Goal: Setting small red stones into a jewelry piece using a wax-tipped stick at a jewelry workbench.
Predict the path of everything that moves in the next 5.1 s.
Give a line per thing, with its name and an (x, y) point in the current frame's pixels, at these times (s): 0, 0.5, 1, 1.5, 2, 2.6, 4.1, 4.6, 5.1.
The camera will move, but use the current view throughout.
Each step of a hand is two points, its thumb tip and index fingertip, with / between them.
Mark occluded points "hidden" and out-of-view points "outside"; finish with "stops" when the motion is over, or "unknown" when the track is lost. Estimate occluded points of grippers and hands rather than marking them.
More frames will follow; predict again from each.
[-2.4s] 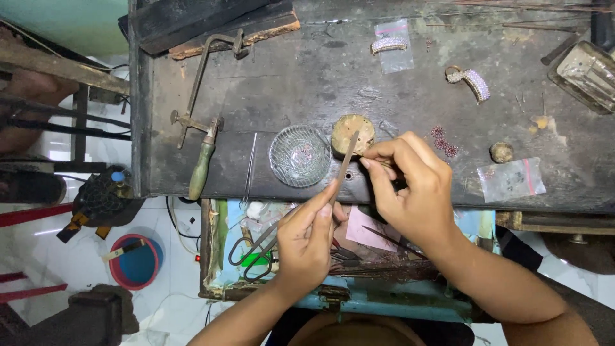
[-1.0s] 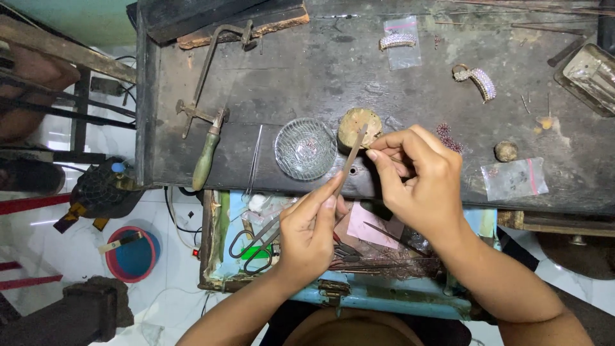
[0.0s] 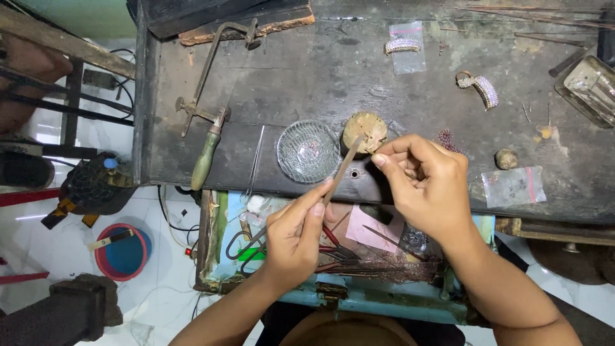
flat metal hand file: (342, 170) (346, 161) (362, 156) (367, 135) (369, 129) (301, 122) (291, 123) (349, 156) (318, 145)
tiny metal jewelry piece: hidden hidden hidden hidden hidden hidden (402, 183) (388, 190) (337, 191)
left hand: (319, 208)/(328, 181) (320, 196)/(334, 173) (338, 195)/(353, 178) (342, 178)/(357, 158) (347, 168)/(361, 148) (310, 162)/(316, 163) (293, 160)/(299, 141) (354, 197)/(358, 189) (325, 189)/(328, 186)
right hand: (377, 157)/(382, 160) (383, 153)/(380, 156) (380, 151)/(376, 161) (381, 152)/(375, 168) (383, 146)/(375, 171) (368, 183)/(360, 194) (412, 190)/(405, 183) (400, 192)/(391, 189) (349, 194)/(348, 186)

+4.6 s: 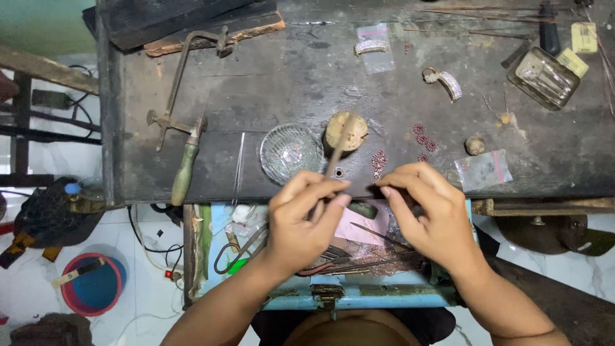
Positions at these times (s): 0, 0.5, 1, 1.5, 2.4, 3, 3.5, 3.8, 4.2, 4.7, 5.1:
flat metal hand file: (335, 156) (306, 147) (294, 139) (306, 140) (310, 147) (323, 162) (336, 177) (338, 176) (338, 173) (346, 153) (348, 151)
tiny metal jewelry piece: (375, 185) (329, 190) (329, 190) (326, 183) (334, 184) (357, 151) stops
left hand: (344, 196)/(347, 187) (317, 190)/(319, 186) (307, 184)/(309, 185) (309, 181)/(318, 181) (326, 182)/(330, 181) (309, 201)/(315, 172) (319, 218)/(326, 191) (321, 216)/(328, 188) (321, 216)/(328, 189) (331, 188)/(340, 163) (333, 185)/(340, 160)
right hand: (387, 186)/(378, 184) (341, 192)/(339, 185) (339, 187)/(343, 188) (337, 181)/(338, 181) (345, 180)/(345, 181) (368, 153)/(363, 152) stops

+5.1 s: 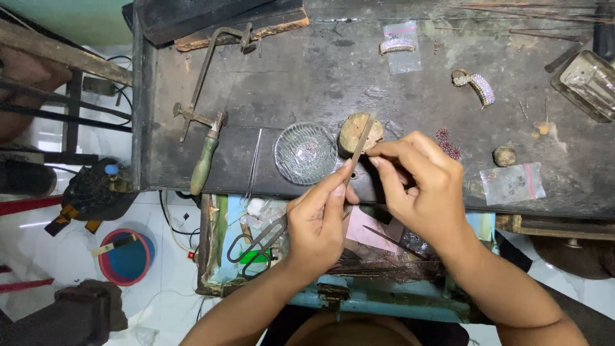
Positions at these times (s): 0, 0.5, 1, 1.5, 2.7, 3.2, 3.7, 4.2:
flat metal hand file: (357, 154) (352, 152) (355, 151) (352, 164) (365, 142) (358, 136) (332, 159) (288, 133)
left hand: (339, 188)/(349, 163) (328, 194)/(342, 169) (331, 187)/(347, 166) (328, 196)/(343, 176) (343, 181)/(359, 162) (336, 170)/(351, 147) (325, 202)/(330, 178) (299, 154)/(306, 148)
right hand: (377, 155)/(371, 152) (377, 155)/(376, 155) (379, 152)/(378, 153) (379, 154)/(378, 156) (376, 148)/(373, 166) (377, 144)/(374, 167) (372, 161)/(371, 182) (367, 178)/(365, 192)

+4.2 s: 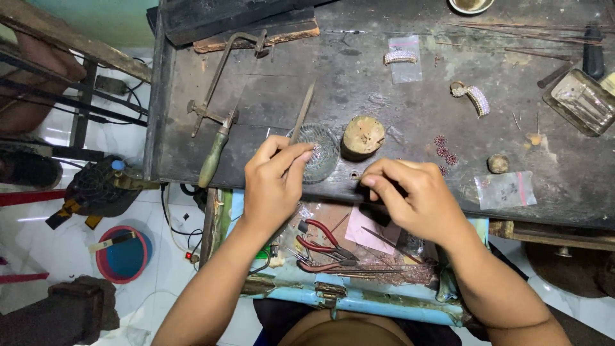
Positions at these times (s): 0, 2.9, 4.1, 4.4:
flat metal hand file: (296, 133) (258, 148) (278, 120) (283, 136)
left hand: (305, 152)/(312, 147) (122, 294)/(112, 294) (279, 156)/(287, 148) (279, 169)/(286, 161)
right hand: (368, 177)/(366, 190) (364, 172)/(361, 180) (412, 189)/(408, 181) (407, 191)/(403, 180)

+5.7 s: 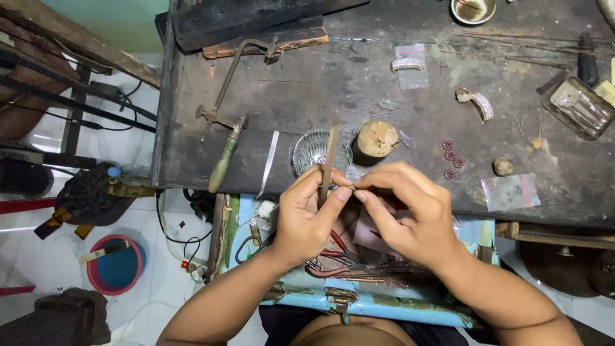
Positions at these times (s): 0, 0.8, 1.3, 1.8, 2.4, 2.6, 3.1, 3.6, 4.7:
flat metal hand file: (329, 163) (360, 173) (360, 179) (368, 163) (374, 153) (376, 147) (369, 162) (370, 152) (373, 164)
tiny metal jewelry piece: (353, 188) (386, 157) stops
left hand: (348, 187)/(349, 185) (338, 212)/(345, 181) (342, 214)/(348, 185) (353, 198)/(359, 173) (358, 186)/(368, 163) (360, 181)/(372, 159) (351, 197)/(363, 176) (352, 187)/(365, 165) (355, 198)/(368, 179)
right hand: (364, 188)/(357, 187) (395, 160)/(392, 157) (391, 157)/(387, 152) (393, 156)/(386, 151) (392, 154)/(385, 152) (391, 154)/(384, 154) (392, 154)/(391, 154) stops

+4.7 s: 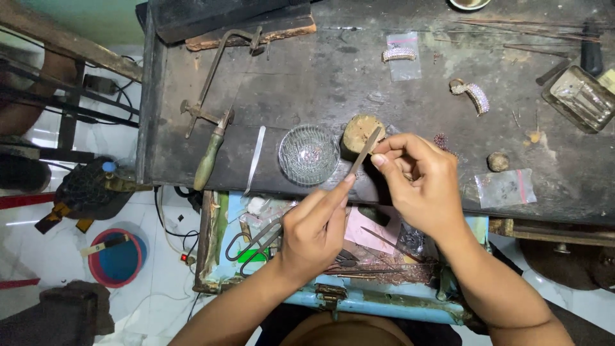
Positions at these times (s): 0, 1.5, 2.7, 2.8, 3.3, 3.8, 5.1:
flat metal hand file: (358, 161) (274, 119) (332, 154) (336, 154) (301, 141) (322, 142) (340, 168)
tiny metal jewelry piece: hidden hidden (388, 180) (373, 186) (320, 176) (335, 178) (373, 151)
left hand: (340, 197)/(353, 178) (280, 150)/(285, 132) (342, 189)/(343, 182) (345, 192)/(345, 184) (311, 177)/(317, 174) (326, 174)/(335, 172) (321, 201)/(330, 173)
right hand: (378, 151)/(376, 150) (424, 166)/(418, 163) (399, 183)/(390, 180) (383, 187)/(374, 185) (336, 180)/(325, 176) (347, 180)/(343, 179) (380, 155)/(377, 149)

